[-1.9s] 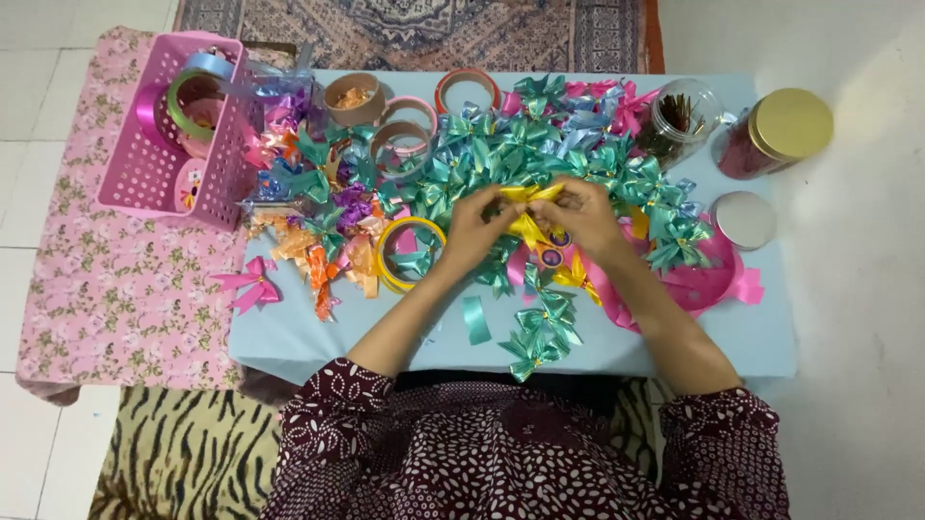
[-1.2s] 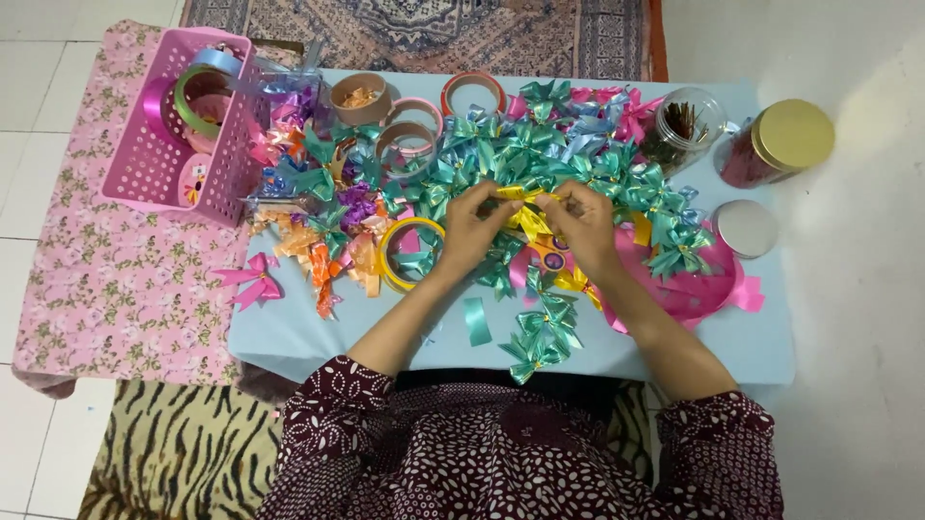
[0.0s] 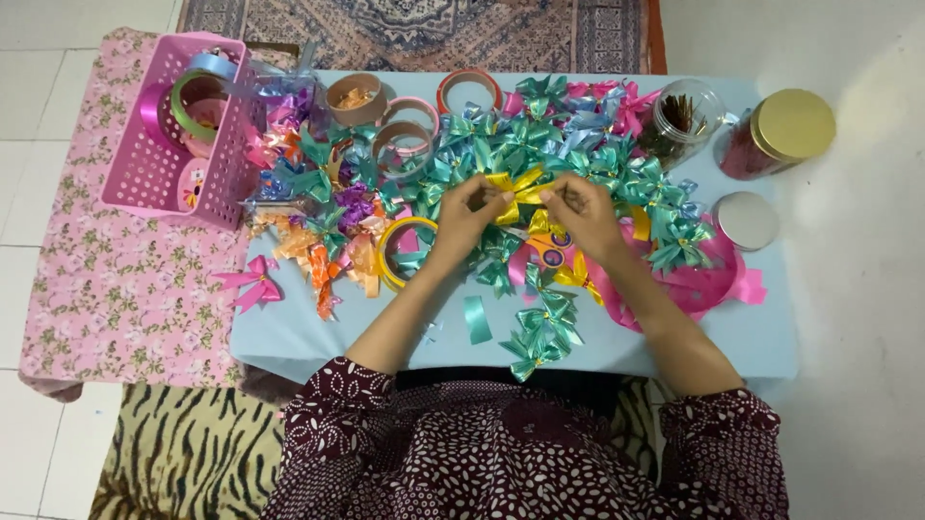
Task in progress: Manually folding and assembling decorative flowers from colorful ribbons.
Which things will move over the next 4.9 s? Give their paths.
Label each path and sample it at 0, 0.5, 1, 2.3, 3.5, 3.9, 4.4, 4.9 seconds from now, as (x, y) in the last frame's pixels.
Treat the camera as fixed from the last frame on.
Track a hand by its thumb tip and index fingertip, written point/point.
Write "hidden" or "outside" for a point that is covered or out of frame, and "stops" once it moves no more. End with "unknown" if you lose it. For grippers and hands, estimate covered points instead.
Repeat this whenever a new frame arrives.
yellow ribbon bow: (519, 192) (548, 167) (537, 177) stops
yellow ribbon strip: (637, 224) (637, 224) (637, 224) (512, 177) (499, 259) (510, 246) stops
left hand: (513, 196)/(500, 199) (499, 185)/(495, 161) (511, 200)/(517, 184) (519, 198)/(529, 185) (503, 198)/(516, 175) (509, 195)/(527, 207) (524, 220)/(540, 211) (532, 219)/(543, 216)
right hand: (543, 193)/(549, 207) (584, 159)/(585, 158) (598, 155)/(605, 136) (527, 234)/(518, 220) (531, 219)/(535, 216) (537, 211)/(538, 206) (540, 204)/(539, 199) (539, 204)/(538, 198)

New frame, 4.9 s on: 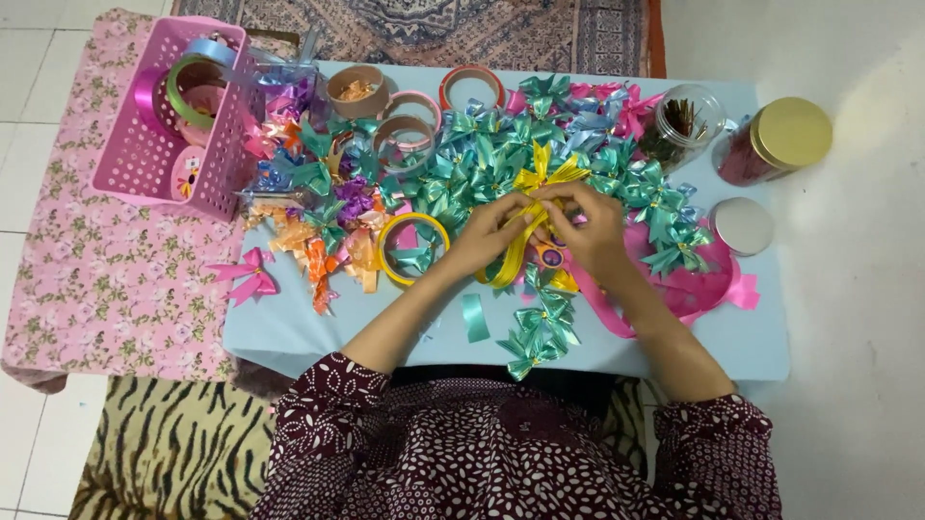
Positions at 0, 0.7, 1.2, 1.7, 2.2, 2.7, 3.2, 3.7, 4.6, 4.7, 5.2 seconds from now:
yellow ribbon strip: (513, 248) (508, 248) (508, 248) (508, 248) (504, 247) (493, 254) (504, 255) stops
left hand: (536, 217)/(547, 214) (529, 213)/(528, 208) (527, 215)/(529, 204) (526, 210)/(527, 203) (524, 211)/(524, 203) (520, 212)/(523, 206) (529, 219)/(533, 208) stops

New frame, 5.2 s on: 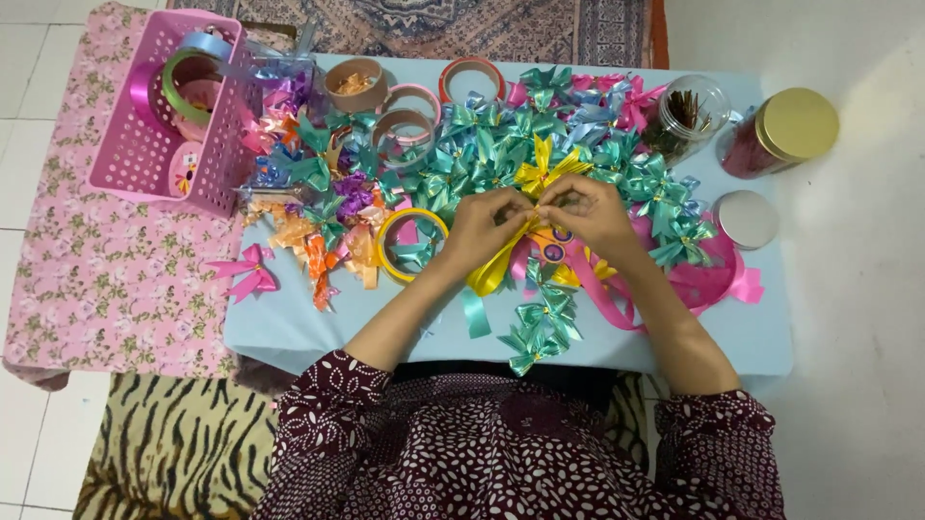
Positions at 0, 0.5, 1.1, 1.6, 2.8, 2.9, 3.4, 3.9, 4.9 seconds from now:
yellow ribbon strip: (500, 256) (509, 239) (518, 231) (517, 230) (514, 226) (514, 225) (502, 218) (492, 224) (492, 224)
orange-handled scissors: (549, 244) (549, 244) (549, 244) (549, 244) (544, 244) (542, 242) (544, 234) (548, 227) (532, 230)
left hand: (527, 218)/(533, 211) (527, 218)/(530, 209) (530, 213)/(528, 204) (530, 212)/(530, 206) (524, 204)/(524, 198) (523, 201)/(522, 195) (510, 190)/(508, 184) stops
right hand: (543, 212)/(543, 203) (542, 204)/(540, 191) (542, 202)/(535, 196) (541, 206)/(536, 190) (559, 253)/(551, 232) (563, 246)/(550, 230) (560, 255)/(552, 223) (557, 244)/(535, 211) (538, 249)/(525, 222)

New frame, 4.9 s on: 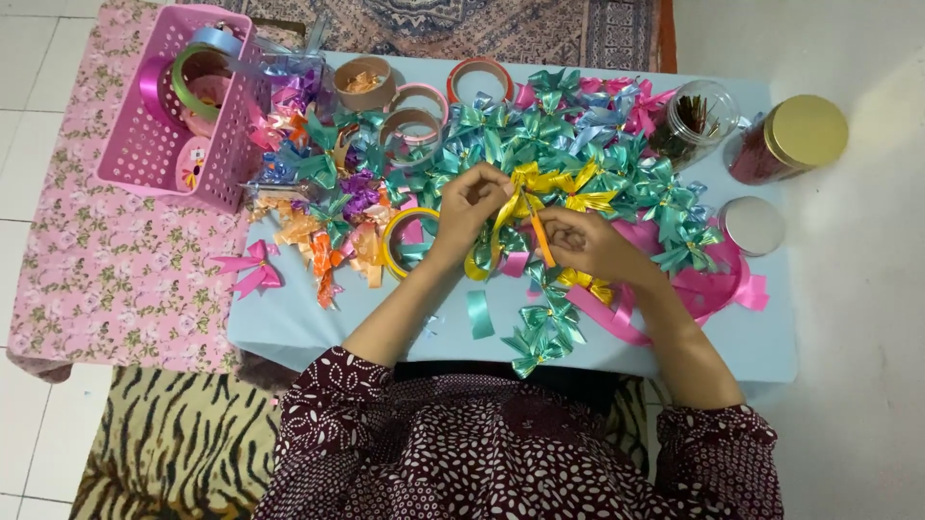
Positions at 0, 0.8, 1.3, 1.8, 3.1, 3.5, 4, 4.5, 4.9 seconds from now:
yellow ribbon strip: (499, 225) (497, 226) (496, 229) (495, 229) (488, 236) (485, 228) (515, 221) (523, 248) (536, 259)
left hand: (514, 186)/(512, 186) (514, 184)/(512, 183) (516, 189)/(514, 187) (514, 188)/(512, 186) (515, 198)/(514, 194) (499, 177)/(505, 178) (498, 180)/(502, 177) (538, 224)/(533, 208) (534, 220)/(544, 205)
right hand: (545, 251)/(532, 224) (541, 250)/(529, 223) (534, 252)/(522, 225) (538, 247)/(529, 222) (534, 253)/(525, 230) (538, 246)/(529, 216) (546, 251)/(531, 221) (554, 224)/(547, 208) (558, 222)/(559, 215)

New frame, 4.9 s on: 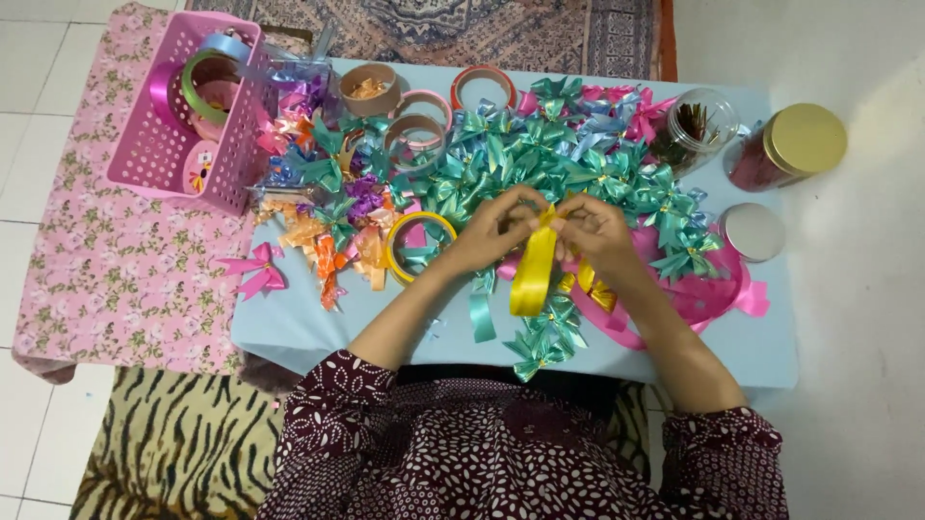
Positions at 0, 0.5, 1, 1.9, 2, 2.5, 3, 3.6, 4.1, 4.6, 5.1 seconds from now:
yellow ribbon strip: (535, 260) (535, 239) (547, 194) (539, 181) (540, 182) (541, 183) (522, 186) (528, 195) (529, 202) stops
left hand: (533, 221)/(543, 206) (543, 245)/(544, 209) (543, 215)/(536, 207) (523, 202)/(511, 195) (524, 204)/(515, 197) (536, 213)/(520, 210) (535, 222)/(529, 207) (531, 231)/(529, 216) (533, 227)/(532, 214) (530, 220)/(532, 206) (531, 218)/(532, 207)

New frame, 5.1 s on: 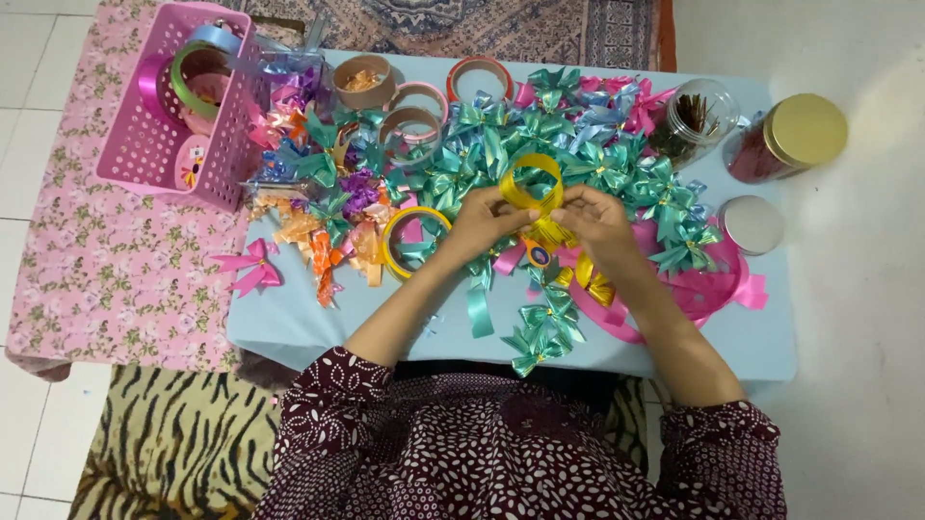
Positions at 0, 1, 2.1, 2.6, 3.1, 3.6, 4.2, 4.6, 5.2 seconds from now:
yellow ribbon strip: (535, 201) (540, 232) (540, 228) (542, 225) (541, 227) (540, 231) (536, 209) (537, 214) (541, 223)
left hand: (531, 216)/(532, 204) (531, 237)/(535, 227) (530, 233)/(537, 226) (534, 232)/(539, 224) (530, 228)/(537, 223) (529, 230)/(536, 229) (525, 206)/(527, 203) (529, 211)/(531, 207) (532, 217)/(538, 216)
right hand: (547, 212)/(556, 202) (551, 228)/(554, 220) (546, 229)/(548, 223) (552, 224)/(552, 215) (554, 226)/(552, 215) (552, 224)/(553, 217) (543, 229)/(551, 193) (539, 224)/(547, 204) (545, 220)/(550, 214)

